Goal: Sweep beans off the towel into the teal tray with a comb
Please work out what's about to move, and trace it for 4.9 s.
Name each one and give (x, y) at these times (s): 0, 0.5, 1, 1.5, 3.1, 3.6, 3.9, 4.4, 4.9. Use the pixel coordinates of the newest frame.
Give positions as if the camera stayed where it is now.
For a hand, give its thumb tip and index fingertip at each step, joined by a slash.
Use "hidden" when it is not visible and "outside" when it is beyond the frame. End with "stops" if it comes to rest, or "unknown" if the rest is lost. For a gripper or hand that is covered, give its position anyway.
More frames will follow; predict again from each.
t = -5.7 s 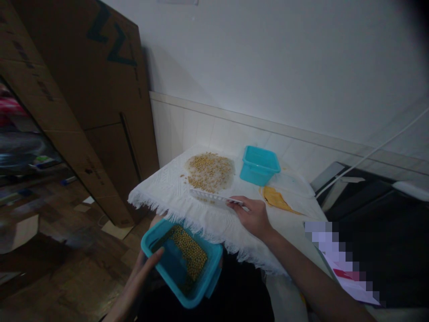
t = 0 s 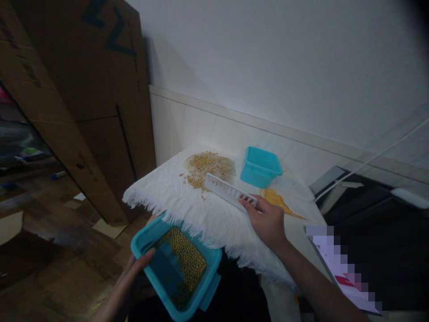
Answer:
teal tray with beans: (176, 267) (176, 266) (176, 265) (173, 262) (171, 262) (168, 259) (166, 258) (165, 256) hidden
white slotted comb: (230, 193) (225, 196) (228, 201) (229, 206) (223, 197) (222, 200) (216, 198) (213, 191) (211, 190)
right hand: (243, 198)/(239, 199) (238, 201)/(236, 202) (242, 209)/(239, 209) (244, 213)/(240, 214) (235, 205)/(234, 205) (234, 209)/(232, 210) (228, 206)/(226, 207) (227, 200)/(225, 202) (223, 197)/(222, 200)

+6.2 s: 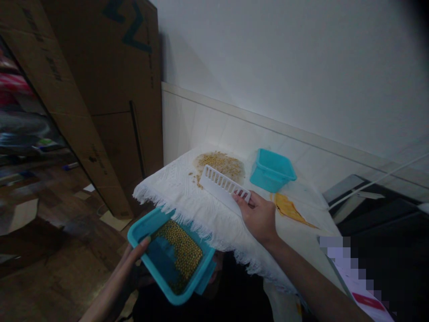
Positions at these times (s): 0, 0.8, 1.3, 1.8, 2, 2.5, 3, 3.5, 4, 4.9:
teal tray with beans: (172, 255) (166, 247) (166, 246) (165, 248) (165, 248) (165, 247) (163, 245) (161, 241) (158, 240) (151, 237)
white slotted comb: (223, 188) (216, 192) (207, 206) (217, 182) (218, 184) (212, 182) (205, 184) (189, 206) (207, 172) (199, 172)
left hand: (150, 236)/(149, 230) (144, 233)/(144, 229) (145, 230)/(143, 228) (144, 231)/(143, 228) (143, 232)/(143, 228) (144, 231)/(141, 228) (142, 227)/(139, 226) (140, 224)/(139, 223) unknown
right hand: (236, 195)/(234, 198) (228, 199)/(226, 203) (223, 210)/(221, 212) (228, 189)/(226, 191) (228, 191)/(228, 193) (220, 187)/(220, 191) (213, 191)/(211, 193) (204, 212)/(199, 212) (212, 174)/(212, 179) (205, 180)/(206, 184)

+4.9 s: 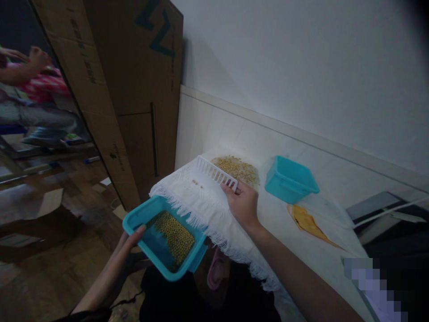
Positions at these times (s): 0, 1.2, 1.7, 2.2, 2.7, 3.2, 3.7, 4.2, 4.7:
teal tray with beans: (165, 237) (170, 243) (171, 244) (169, 242) (168, 237) (169, 237) (169, 242) stops
white slotted comb: (217, 176) (228, 182) (226, 181) (219, 177) (210, 185) (214, 196) (231, 179) (229, 181) (224, 186)
right hand: (222, 184)/(222, 189) (234, 185)/(232, 187) (232, 184)/(230, 186) (225, 185)/(224, 189) (221, 190)/(220, 193) (229, 201)/(228, 201) (239, 182)/(238, 182) (237, 185)/(235, 183) (232, 188)/(232, 188)

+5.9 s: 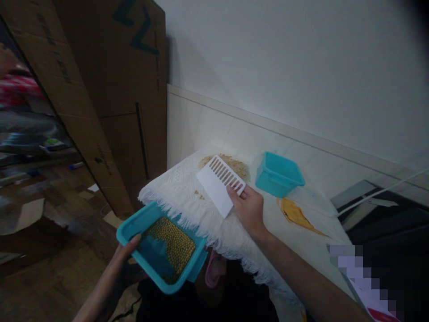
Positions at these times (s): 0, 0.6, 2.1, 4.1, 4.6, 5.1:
white slotted comb: (220, 184) (216, 186) (217, 201) (232, 190) (227, 191) (221, 194)
right hand: (226, 186)/(226, 186) (225, 190)/(224, 190) (227, 207)/(225, 206) (241, 195)/(239, 194) (237, 196)/(234, 198) (229, 204)/(225, 205)

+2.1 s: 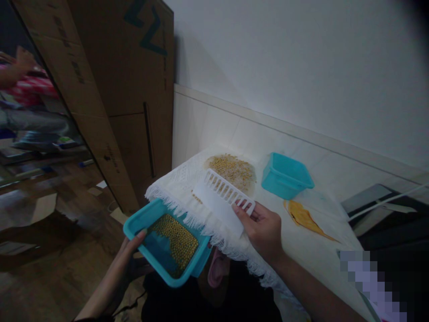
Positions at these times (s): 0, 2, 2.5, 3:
white slotted comb: (224, 200) (238, 190) (234, 191) (228, 194)
right hand: (234, 207)/(231, 206) (248, 196)/(246, 195) (244, 197)/(241, 198) (236, 204)/(232, 205)

